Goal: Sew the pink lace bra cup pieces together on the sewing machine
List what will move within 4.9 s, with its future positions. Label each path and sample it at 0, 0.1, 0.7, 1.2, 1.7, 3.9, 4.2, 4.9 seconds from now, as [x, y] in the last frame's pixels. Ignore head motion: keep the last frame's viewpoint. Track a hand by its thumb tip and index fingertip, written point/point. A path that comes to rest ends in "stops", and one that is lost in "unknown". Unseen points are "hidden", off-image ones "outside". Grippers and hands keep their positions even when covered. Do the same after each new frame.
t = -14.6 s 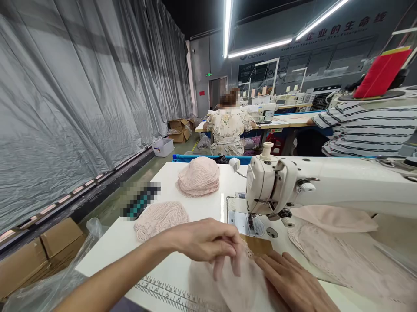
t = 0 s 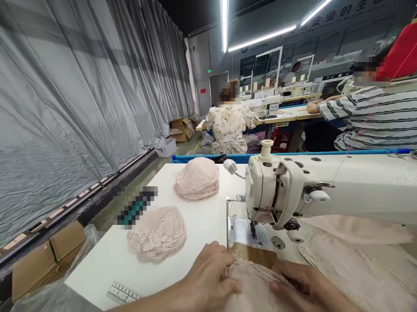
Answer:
pink lace bra cup piece with sheer lining: [253, 288] [256, 288] [269, 288] [272, 293] [260, 294] [253, 260] [255, 274] [263, 279]
left hand: [241, 287]/[234, 274] [245, 280]/[235, 277] [256, 277]/[262, 259] [257, 301]/[250, 291] [234, 277]/[238, 271] [249, 247]/[246, 246] [250, 262]/[246, 254] [254, 255]/[256, 264]

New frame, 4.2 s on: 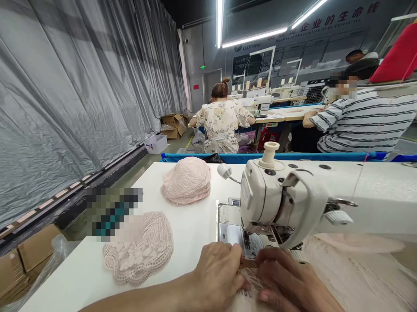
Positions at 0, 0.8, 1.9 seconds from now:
pink lace bra cup piece with sheer lining: [249, 293] [259, 303] [247, 287]
left hand: [243, 278]/[238, 269] [249, 272]/[250, 284] [244, 258]/[244, 247]
right hand: [258, 288]/[254, 277] [265, 270]/[269, 285] [263, 285]/[259, 276]

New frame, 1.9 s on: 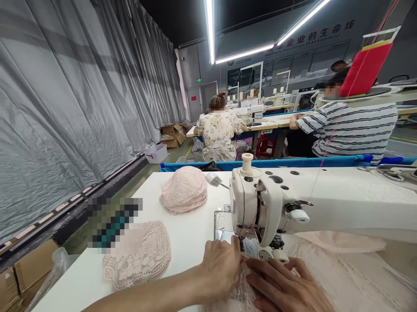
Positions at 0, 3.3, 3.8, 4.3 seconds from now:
pink lace bra cup piece with sheer lining: [240, 291] [232, 280] [237, 264] [243, 255]
left hand: [238, 262]/[238, 252] [227, 255]/[233, 258] [232, 243]/[234, 247] [243, 282]/[245, 287]

